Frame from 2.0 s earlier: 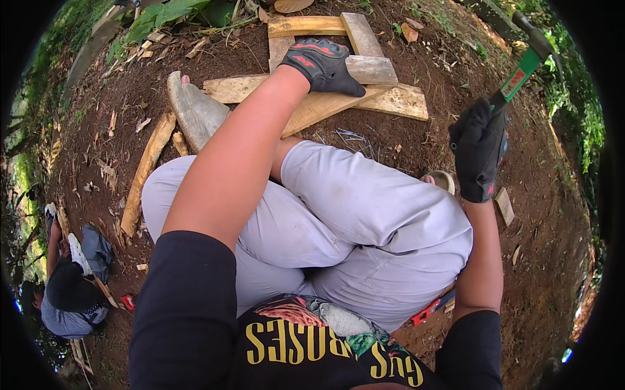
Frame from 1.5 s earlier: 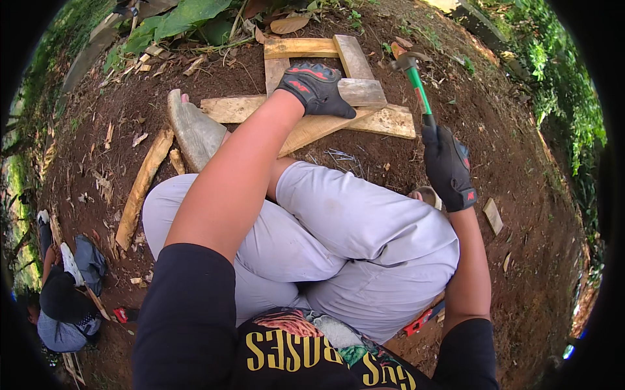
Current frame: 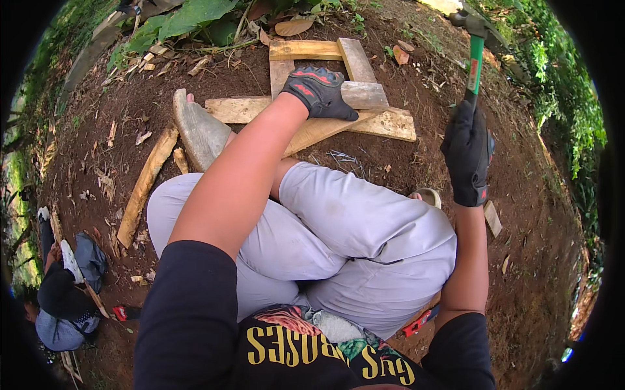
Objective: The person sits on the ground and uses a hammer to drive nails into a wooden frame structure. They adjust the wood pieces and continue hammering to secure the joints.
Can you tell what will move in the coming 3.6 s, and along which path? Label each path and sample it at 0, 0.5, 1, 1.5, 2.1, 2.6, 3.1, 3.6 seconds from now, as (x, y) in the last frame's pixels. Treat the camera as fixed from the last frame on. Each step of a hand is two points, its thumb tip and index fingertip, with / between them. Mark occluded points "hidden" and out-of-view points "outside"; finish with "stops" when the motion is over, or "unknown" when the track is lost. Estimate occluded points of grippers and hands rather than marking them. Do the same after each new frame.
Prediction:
green-handled claw hammer: (475, 66) (485, 79) (459, 74) (450, 168) (438, 194) (429, 213) (429, 213) hidden
square wooden frame: (324, 73) (326, 72) (325, 72) (329, 71) (341, 66) (368, 55) (349, 67) (301, 303)
short light wooden plank: (317, 133) (317, 133) (317, 133) (322, 131) (340, 123) (370, 123) (462, 279) (434, 311)
left hand: (353, 115)/(334, 83) (355, 118)/(335, 85) (355, 118)/(336, 84) (349, 115)/(336, 82) (365, 103)/(339, 70) (388, 83)/(350, 52) (348, 45)/(337, 55) (242, 379)/(279, 244)
right hand: (453, 111)/(445, 126) (443, 121)/(440, 131) (436, 124)/(436, 132) (445, 193)/(449, 198) (389, 139)/(396, 146) (356, 130)/(348, 145) (456, 289)/(448, 283) (440, 300)/(458, 270)

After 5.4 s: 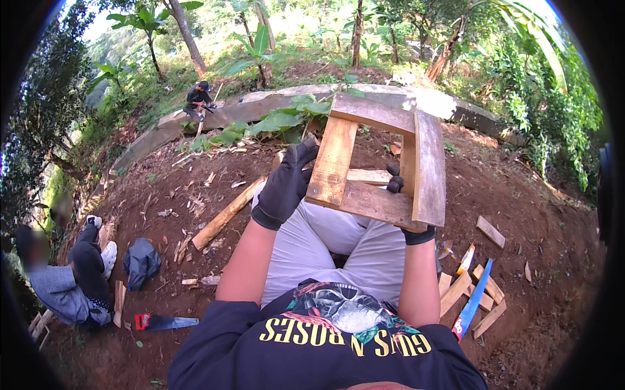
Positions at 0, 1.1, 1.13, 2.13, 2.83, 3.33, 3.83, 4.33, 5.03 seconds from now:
square wooden frame: (376, 161) (306, 177) (312, 178) (333, 195) (355, 216) (336, 207) (350, 214) (352, 211) (270, 212)
left hand: (313, 164)/(319, 147) (283, 223)/(294, 178) (286, 225)/(298, 178) (295, 222)/(315, 187) (326, 195)/(320, 175) (325, 185)/(330, 183) (331, 189)/(326, 183) (329, 192)/(319, 185) (298, 186)/(309, 187)
right hand: (425, 173)/(401, 162) (391, 184)/(382, 172) (392, 180)/(378, 169) (383, 182)/(371, 181) (384, 195)/(345, 190) (355, 183)/(344, 194) (344, 199)/(335, 196) (347, 197)/(337, 198) (314, 232)/(330, 210)

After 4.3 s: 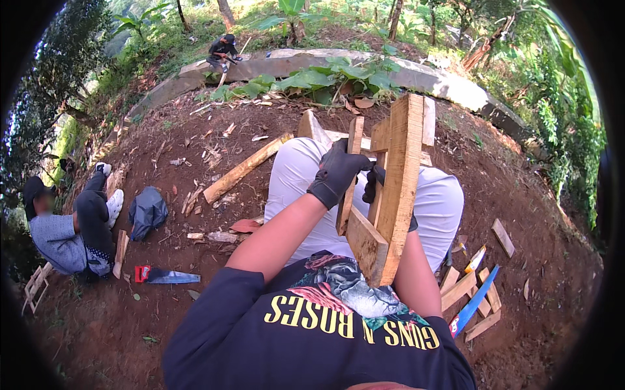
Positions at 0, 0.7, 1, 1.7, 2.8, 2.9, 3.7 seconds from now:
square wooden frame: (385, 187) (301, 173) (333, 155) (386, 136) (500, 221) (508, 221) (422, 141)
left hand: (366, 162)/(356, 153) (334, 150)/(344, 153) (328, 124)/(344, 134) (324, 168)/(326, 154) (272, 177)/(294, 174) (261, 175)/(285, 172) (316, 166)/(308, 147)
right hand: (382, 171)/(372, 170) (346, 203)/(365, 182) (365, 196)/(378, 184) (427, 123)/(446, 88) (496, 264)/(501, 251) (503, 266)/(510, 253) (440, 171)/(442, 164)

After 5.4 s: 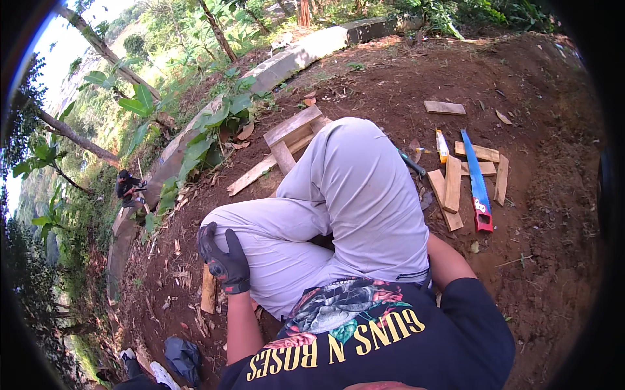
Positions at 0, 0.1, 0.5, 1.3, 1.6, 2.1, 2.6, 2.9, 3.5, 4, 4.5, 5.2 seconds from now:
left hand: (227, 232)/(214, 226) (225, 235)/(212, 230) (231, 229)/(218, 224) (235, 226)/(223, 218) (244, 215)/(232, 207) (237, 213)/(228, 207) (232, 215)/(225, 209) (229, 219)/(224, 213) (238, 211)/(233, 206) (223, 217)/(214, 212) (266, 243)/(266, 238) (265, 256)/(266, 249)
right hand: (360, 200)/(365, 193) (354, 200)/(358, 192) (359, 212)/(362, 204) (352, 206)/(352, 198) (388, 225)/(384, 215) (439, 213)/(445, 210) (441, 196)/(459, 193) (441, 160)/(454, 159) (434, 103)/(449, 106) (416, 131)/(422, 128) (407, 230)/(398, 221) (402, 224)/(395, 212)

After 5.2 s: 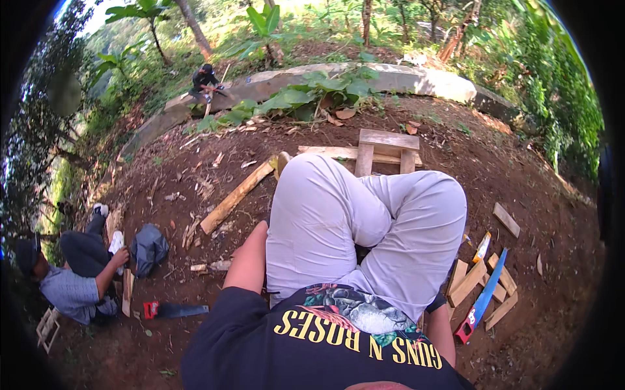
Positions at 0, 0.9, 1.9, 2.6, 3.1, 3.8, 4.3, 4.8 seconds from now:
left hand: (292, 224)/(297, 219) (247, 207)/(252, 213) (377, 154)/(371, 127) (371, 148)/(368, 128) (374, 148)/(366, 131) (396, 149)/(392, 131) (383, 179)/(380, 178) (386, 179)/(382, 178)
right hand: (411, 286)/(414, 272) (412, 292)/(413, 282) (455, 272)/(465, 276) (453, 269)/(464, 273) (453, 276)/(465, 279) (457, 281)/(467, 280) (456, 275)/(467, 277) (456, 274)/(467, 278)

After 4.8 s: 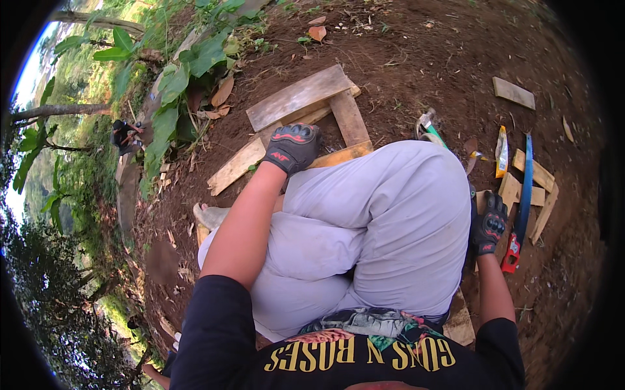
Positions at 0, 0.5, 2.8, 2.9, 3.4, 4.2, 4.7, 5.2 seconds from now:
long rough-edged orange plank: (202, 234) hidden (216, 248) (208, 239) (133, 186) (433, 70) (435, 96) (435, 96)
left hand: (316, 144)/(311, 142) (316, 137)/(313, 131) (223, 238)/(208, 239) (216, 242)/(202, 242) (138, 186)/(125, 187) (418, 58)/(422, 50) (412, 112)/(398, 103) (395, 43)/(420, 79)
right hand: (475, 199)/(490, 193) (470, 199)/(487, 191) (446, 221)/(473, 178) (430, 225)/(468, 181) (415, 221)/(460, 176) (413, 226)/(454, 177) (415, 227)/(458, 178) (420, 221)/(459, 174)

